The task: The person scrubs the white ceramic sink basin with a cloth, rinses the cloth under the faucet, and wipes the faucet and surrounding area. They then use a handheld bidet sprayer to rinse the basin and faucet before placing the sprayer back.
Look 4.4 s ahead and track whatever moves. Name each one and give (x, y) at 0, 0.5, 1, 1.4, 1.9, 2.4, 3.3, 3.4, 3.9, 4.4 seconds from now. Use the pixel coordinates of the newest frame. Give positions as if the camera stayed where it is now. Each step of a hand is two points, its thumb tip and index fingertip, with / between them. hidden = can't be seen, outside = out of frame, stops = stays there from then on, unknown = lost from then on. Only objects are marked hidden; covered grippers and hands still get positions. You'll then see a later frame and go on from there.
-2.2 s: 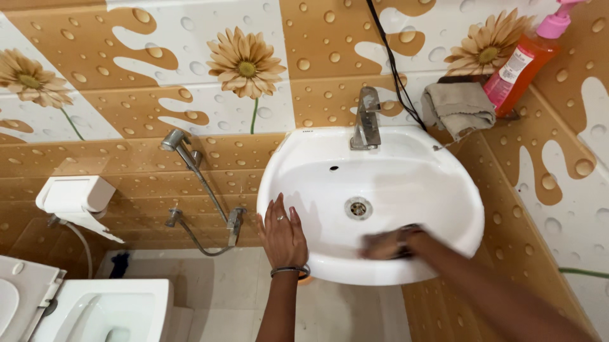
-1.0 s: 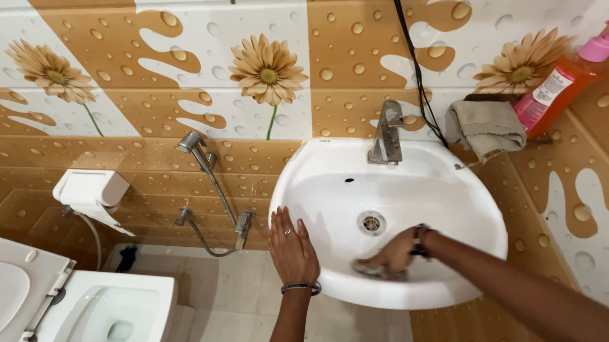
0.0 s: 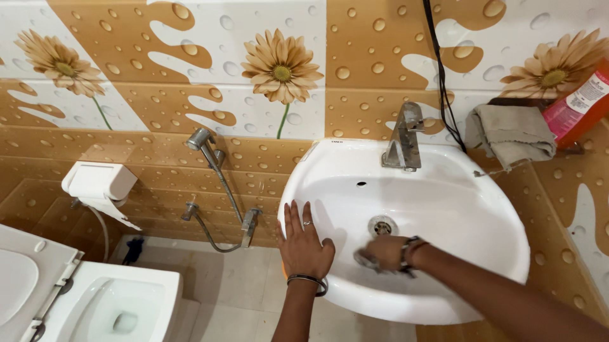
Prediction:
small grey scrubbing cloth: (373, 262) (359, 270) (388, 274) (395, 226) (370, 252) (421, 253) (421, 253) (421, 253) (397, 249) (382, 226)
left hand: (325, 243)/(303, 204) (321, 237)/(302, 201) (328, 242)/(310, 213) (344, 250)/(328, 222) (342, 250)/(331, 225) (338, 246)/(332, 230) (335, 243)/(333, 229) stops
right hand: (382, 261)/(363, 257) (378, 278)/(350, 263) (385, 281)/(371, 264) (403, 238)/(389, 217) (380, 255)/(358, 238) (400, 242)/(418, 249) (385, 201)/(382, 206) (385, 205)/(380, 209) (397, 249)/(401, 248) (392, 229)/(396, 227)

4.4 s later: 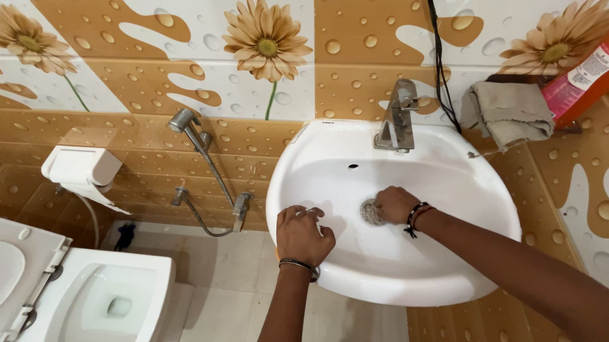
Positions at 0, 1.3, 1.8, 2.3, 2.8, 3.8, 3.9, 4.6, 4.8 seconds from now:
small grey scrubbing cloth: (373, 212) (371, 209) (386, 218) (365, 247) (378, 224) (403, 227) (379, 220) (377, 262) (375, 260)
left hand: (320, 230)/(320, 218) (349, 250)/(342, 232) (350, 252)/(343, 230) (348, 245)/(339, 219) (343, 246)/(338, 221) (344, 246)/(338, 224) (343, 246)/(339, 224) (348, 243)/(343, 220) (349, 236)/(345, 221)
right hand: (383, 215)/(387, 213) (378, 213)/(380, 211) (387, 212)/(386, 211) (362, 247)/(357, 239) (390, 230)/(372, 223) (397, 225)/(405, 222) (381, 220)/(382, 223) (369, 256)/(368, 258) (382, 267)/(372, 259)

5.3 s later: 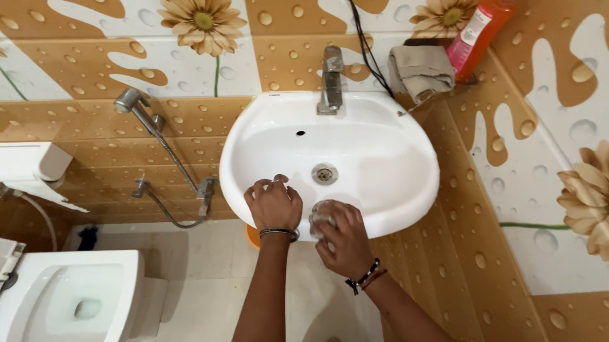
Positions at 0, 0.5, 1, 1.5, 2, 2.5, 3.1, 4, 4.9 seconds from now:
small grey scrubbing cloth: (322, 219) (416, 200) (352, 218) (420, 184) (437, 167) (419, 138) (380, 114) (393, 120) (351, 120)
left hand: (288, 189)/(284, 182) (295, 191)/(286, 184) (293, 189)/(284, 187) (327, 197)/(305, 188) (354, 202)/(327, 189) (356, 202)/(328, 187) (353, 205)/(327, 180) (327, 194)/(305, 172) (279, 179)/(257, 162)
right hand: (326, 238)/(320, 228) (420, 214)/(418, 214) (340, 225)/(338, 216) (420, 189)/(418, 180) (435, 173)/(433, 168) (421, 157)/(417, 135) (373, 129)/(368, 111) (366, 119)/(383, 107) (355, 128)/(351, 120)

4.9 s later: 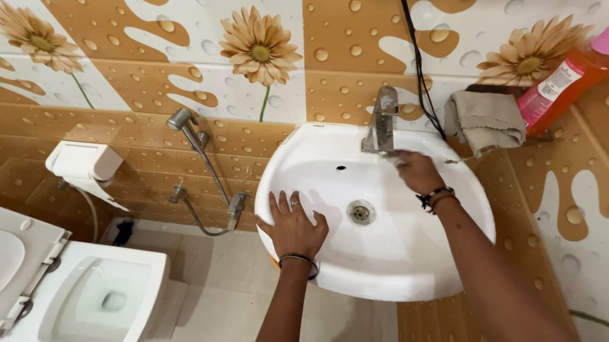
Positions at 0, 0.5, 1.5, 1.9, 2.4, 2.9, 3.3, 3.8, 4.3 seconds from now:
small grey scrubbing cloth: (397, 159) (373, 137) (382, 131) (401, 163) (390, 142) (393, 150) (391, 139) (373, 173) (381, 149)
left hand: (314, 218)/(293, 196) (316, 222)/(299, 201) (330, 202)/(331, 202) (378, 156)/(377, 159) (374, 171)/(384, 156) (372, 171)/(375, 154) (375, 164)/(374, 150) (367, 157)/(370, 169) (382, 157)/(379, 147)
right hand: (400, 168)/(396, 158) (373, 146)/(374, 123) (366, 144)/(375, 145) (398, 149)/(396, 155) (387, 163)/(389, 143) (388, 164)/(383, 148) (388, 154)/(385, 136) (388, 161)/(388, 158) (392, 151)/(398, 139)

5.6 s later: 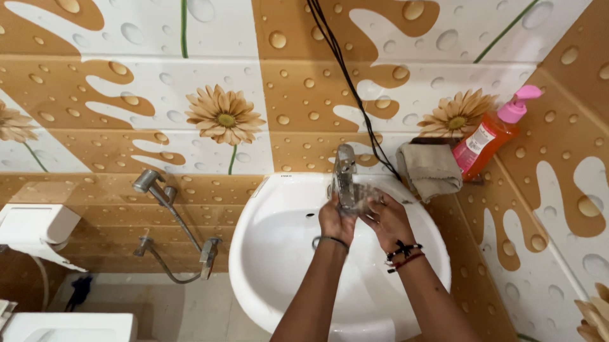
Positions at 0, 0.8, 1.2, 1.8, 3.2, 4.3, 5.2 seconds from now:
small grey scrubbing cloth: (362, 198) (363, 215) (364, 211) (361, 209) (354, 165) (346, 167) (352, 149)
left hand: (334, 194)/(344, 187) (343, 217)/(346, 207) (335, 211)/(343, 206) (353, 220)/(356, 219) (360, 198)/(350, 211) (355, 207)/(345, 189) (354, 208)/(343, 189)
right hand: (370, 200)/(366, 192) (377, 215)/(375, 202) (367, 227)/(372, 200) (365, 215)/(360, 208) (358, 175)/(357, 157) (349, 174)/(347, 163) (350, 149)/(353, 141)

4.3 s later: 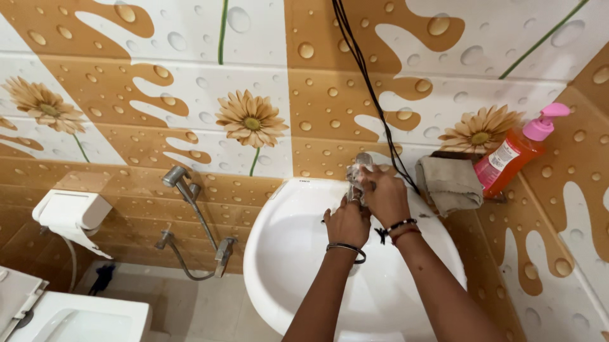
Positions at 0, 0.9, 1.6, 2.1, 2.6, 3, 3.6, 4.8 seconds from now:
small grey scrubbing cloth: (362, 171) (368, 155) (359, 159) (364, 167) (362, 172) (361, 167) (367, 166) (374, 162)
left hand: (367, 210)/(359, 193) (366, 212)/(357, 193) (369, 210)/(356, 191) (370, 206)/(353, 189) (369, 205)/(353, 189) (368, 209)/(354, 191) (371, 207)/(356, 193) (379, 149)/(363, 152)
right hand: (364, 178)/(362, 167) (367, 155)/(370, 148) (358, 146)/(351, 151) (370, 156)/(358, 161) (368, 165)/(356, 171) (375, 156)/(357, 159) (380, 161)/(363, 161) (385, 178)/(385, 161)

